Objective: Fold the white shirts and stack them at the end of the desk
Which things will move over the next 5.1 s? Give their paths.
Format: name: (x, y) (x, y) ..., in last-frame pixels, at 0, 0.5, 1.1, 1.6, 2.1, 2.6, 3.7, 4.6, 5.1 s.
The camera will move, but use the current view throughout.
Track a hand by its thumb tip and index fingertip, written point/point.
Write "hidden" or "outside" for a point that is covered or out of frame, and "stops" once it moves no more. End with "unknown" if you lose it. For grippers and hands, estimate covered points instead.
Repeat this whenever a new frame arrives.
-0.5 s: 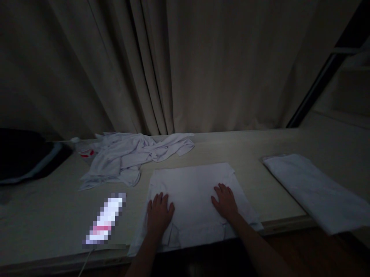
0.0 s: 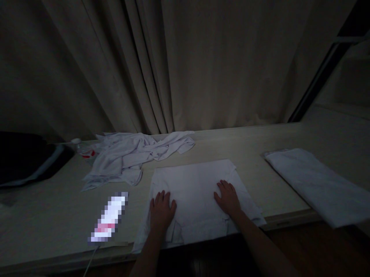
left hand: (173, 201)/(169, 193) (173, 201)/(169, 193) (174, 201)/(170, 193) (175, 202)/(174, 190) (175, 202)/(177, 193) (144, 215)/(141, 218) (143, 223)/(142, 224) (270, 234)/(263, 224) (258, 221)/(260, 221)
right hand: (216, 193)/(218, 184) (217, 192)/(217, 184) (217, 192)/(217, 182) (217, 192)/(217, 183) (216, 193)/(217, 183) (250, 194)/(254, 192) (246, 197)/(248, 202) (230, 164)/(234, 168) (231, 165)/(232, 167)

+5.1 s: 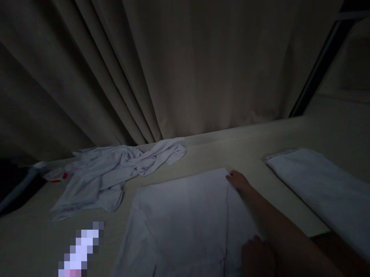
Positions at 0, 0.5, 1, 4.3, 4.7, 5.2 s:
white folded shirt: (186, 227) (187, 229) (178, 236) (175, 226) (189, 229) (200, 234)
left hand: (265, 253)/(268, 251) (255, 250)/(259, 245) (231, 254)/(235, 231) (129, 239)/(130, 240) (126, 239)/(128, 241) outside
right hand: (227, 176)/(229, 178) (228, 175)/(229, 176) (215, 170)/(218, 169) (212, 182)/(213, 187) (234, 200)/(236, 207) (252, 225)/(254, 234)

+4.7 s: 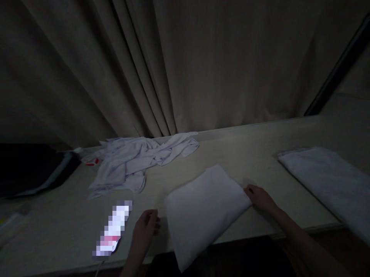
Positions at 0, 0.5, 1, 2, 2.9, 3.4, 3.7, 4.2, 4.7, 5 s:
white folded shirt: (203, 212) (215, 216) (213, 223) (211, 214) (209, 217) (208, 216) (208, 216) (209, 218) stops
left hand: (158, 211)/(157, 214) (182, 243)/(179, 247) (164, 234)/(162, 230) (188, 191)/(188, 195) (186, 192)/(186, 191) (185, 193)/(185, 196) (185, 192)/(184, 197) (194, 201)/(189, 192) (192, 203)/(188, 191) (187, 211)/(180, 197)
right hand: (245, 190)/(247, 195) (262, 211)/(264, 219) (264, 218)/(266, 226) (224, 184)/(228, 190) (223, 184)/(224, 186) (224, 183)/(226, 187) (223, 182)/(226, 188) (225, 190)/(225, 183) (224, 195)/(225, 183) (227, 201)/(228, 185)

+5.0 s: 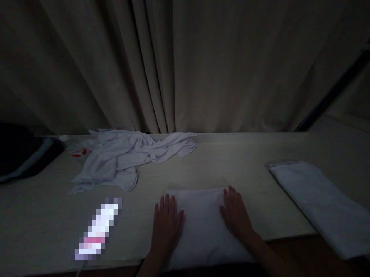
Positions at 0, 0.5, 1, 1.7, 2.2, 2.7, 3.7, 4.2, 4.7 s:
white folded shirt: (202, 228) (202, 228) (202, 228) (202, 228) (202, 228) (202, 228) (201, 218) (196, 216) (195, 216)
left hand: (182, 213)/(175, 198) (185, 245)/(182, 223) (186, 223)/(182, 206) (187, 208)/(184, 193) (187, 229)/(183, 210) (179, 228)/(177, 212) (157, 237)/(152, 240) (155, 204)/(147, 199) outside
right hand: (221, 206)/(224, 190) (222, 230)/(223, 212) (220, 220)/(222, 202) (216, 204)/(218, 189) (219, 224)/(220, 206) (222, 222)/(223, 205) (244, 243)/(247, 250) (204, 276)/outside (219, 248)/(217, 255)

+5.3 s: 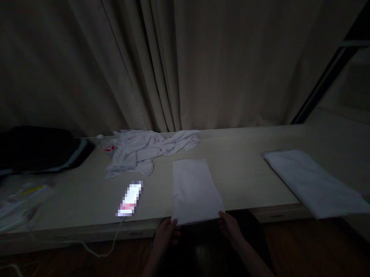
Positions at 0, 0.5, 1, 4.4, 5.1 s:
white folded shirt: (195, 191) (193, 192) (191, 192) (193, 181) (193, 181)
left hand: (178, 219)/(176, 221) (171, 227)/(171, 229) (164, 228)/(165, 228) unknown

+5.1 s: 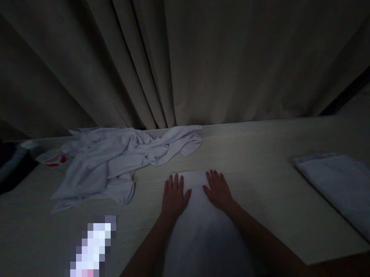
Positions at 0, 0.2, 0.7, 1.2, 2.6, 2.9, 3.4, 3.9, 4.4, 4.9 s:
left hand: (189, 189)/(182, 175) (191, 186)/(182, 172) (195, 208)/(186, 189) (194, 214)/(185, 196) (197, 237)/(191, 218) (197, 237)/(192, 219) (197, 238)/(191, 218) (194, 229)/(188, 210) (190, 181)/(182, 170) (191, 219)/(184, 199)
right hand: (204, 185)/(206, 171) (205, 182)/(207, 169) (206, 198)/(208, 180) (206, 206)/(208, 187) (209, 228)/(210, 207) (197, 215)/(199, 196) (200, 193)/(203, 177) (202, 182)/(205, 168) (205, 180)/(208, 168) (209, 212)/(211, 192)

